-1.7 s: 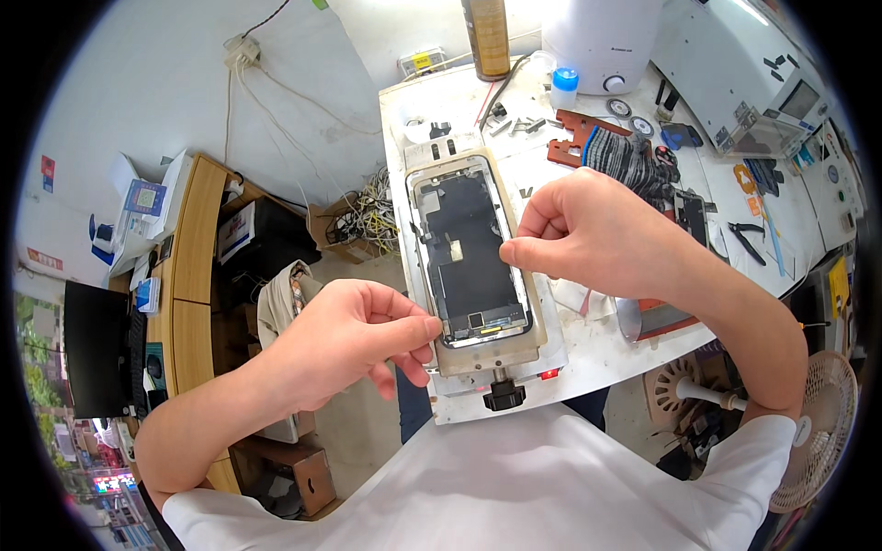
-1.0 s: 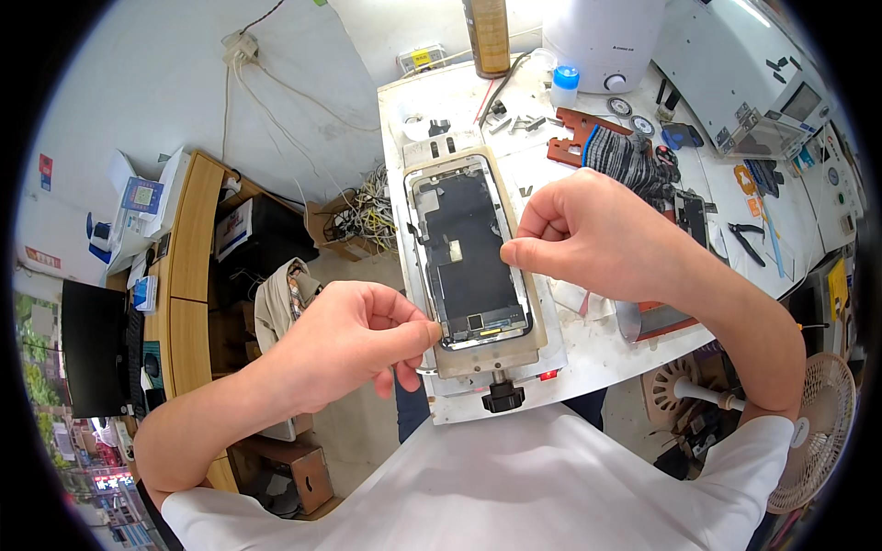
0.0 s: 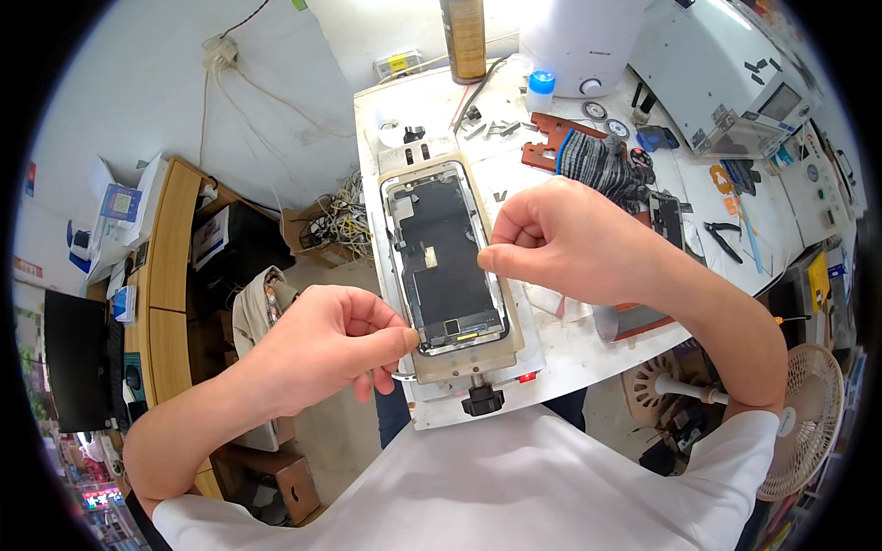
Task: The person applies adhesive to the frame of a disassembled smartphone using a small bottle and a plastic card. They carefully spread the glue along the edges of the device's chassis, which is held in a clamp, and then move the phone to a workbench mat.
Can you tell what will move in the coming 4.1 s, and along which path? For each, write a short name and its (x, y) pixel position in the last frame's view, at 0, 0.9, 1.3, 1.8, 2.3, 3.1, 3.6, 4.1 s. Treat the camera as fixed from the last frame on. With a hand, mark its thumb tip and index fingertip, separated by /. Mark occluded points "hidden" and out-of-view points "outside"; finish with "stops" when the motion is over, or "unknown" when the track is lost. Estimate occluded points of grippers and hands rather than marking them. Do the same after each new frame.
left hand: (417, 337)/(404, 350) (416, 340)/(403, 350) (414, 341)/(402, 350) (412, 356)/(402, 364) (390, 336)/(387, 346) (321, 294)/(333, 300) (344, 309)/(335, 288) (385, 326)/(371, 304)
right hand: (492, 266)/(513, 270) (491, 265)/(512, 269) (492, 264)/(515, 269) (498, 278)/(520, 286) (460, 255)/(483, 267) (680, 180)/(685, 176) (561, 354)/(567, 316) (521, 381)/(544, 321)

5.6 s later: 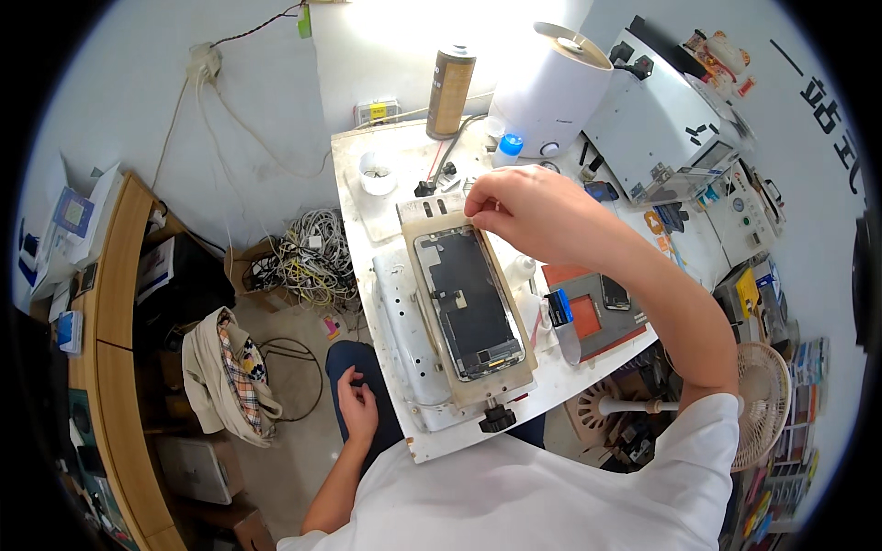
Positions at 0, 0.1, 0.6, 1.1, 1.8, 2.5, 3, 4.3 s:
black smartphone display panel: (469, 300) (469, 300) (468, 301) (480, 288) (650, 379) outside outside outside
left hand: (364, 386)/(352, 366) (355, 377)/(342, 357) (375, 240)/(415, 182) (374, 210)/(432, 163) (476, 267)/(507, 238) outside outside outside
right hand: (481, 219)/(482, 216) (479, 222)/(484, 221) (466, 234)/(494, 227) (474, 203)/(486, 212) (675, 283)/(648, 277) outside outside unknown

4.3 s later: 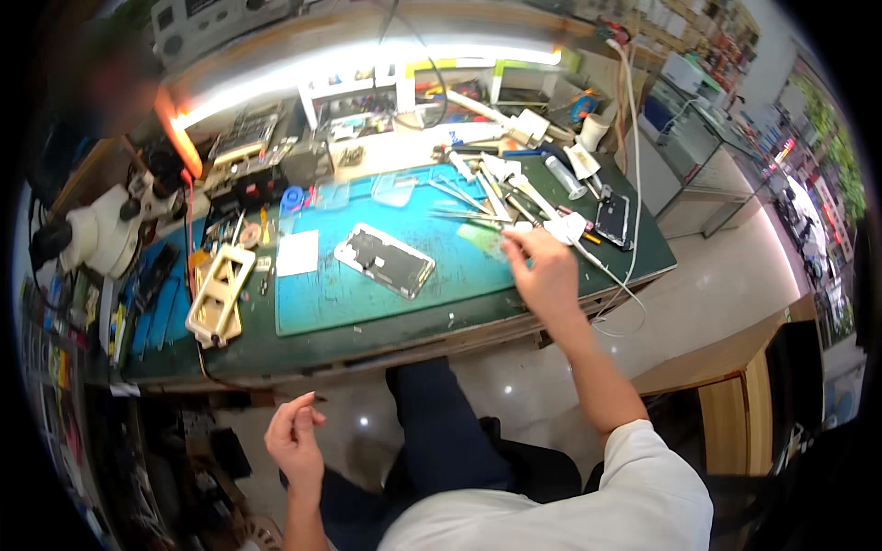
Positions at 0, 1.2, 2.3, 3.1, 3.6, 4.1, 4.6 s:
black smartphone display panel: (384, 259) (376, 273) (365, 266) stops
metal pry blade with blue and black handle: hidden hidden hidden hidden hidden (474, 471) (523, 396)
slim silver and yellow utility knife: (473, 216) (505, 240) hidden (470, 244) stops
left hand: (304, 408)/(309, 399) (387, 303)/(388, 233) outside unknown
right hand: (498, 245)/(504, 231) (510, 242)/(503, 229) (376, 275)/(377, 260) (420, 380)/(396, 387) (402, 443)/(383, 431) (448, 397)/(416, 357) (475, 324)/(451, 287)

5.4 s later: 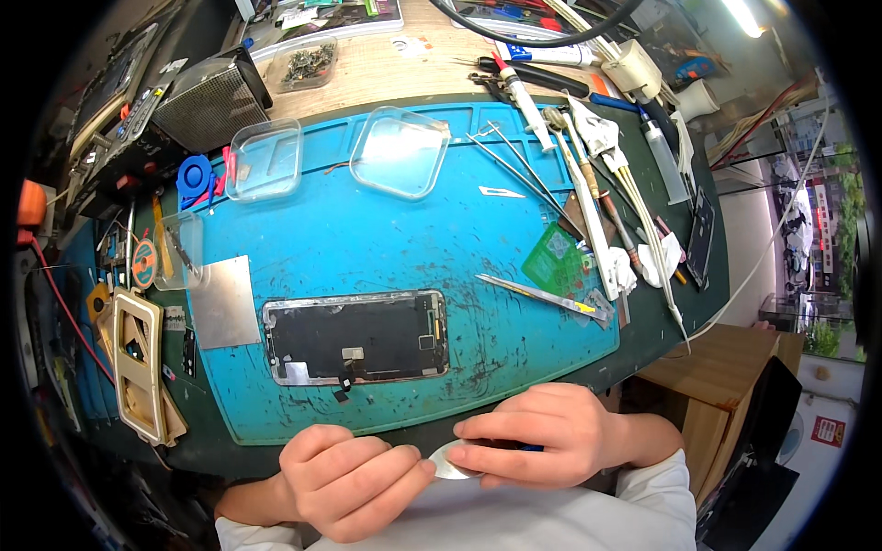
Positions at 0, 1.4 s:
metal pry blade with blue and black handle: (480, 456) (493, 360)
left hand: (417, 471)/(424, 462) (417, 410)/(397, 373)
right hand: (482, 464)/(460, 448) (499, 369)/(488, 350)

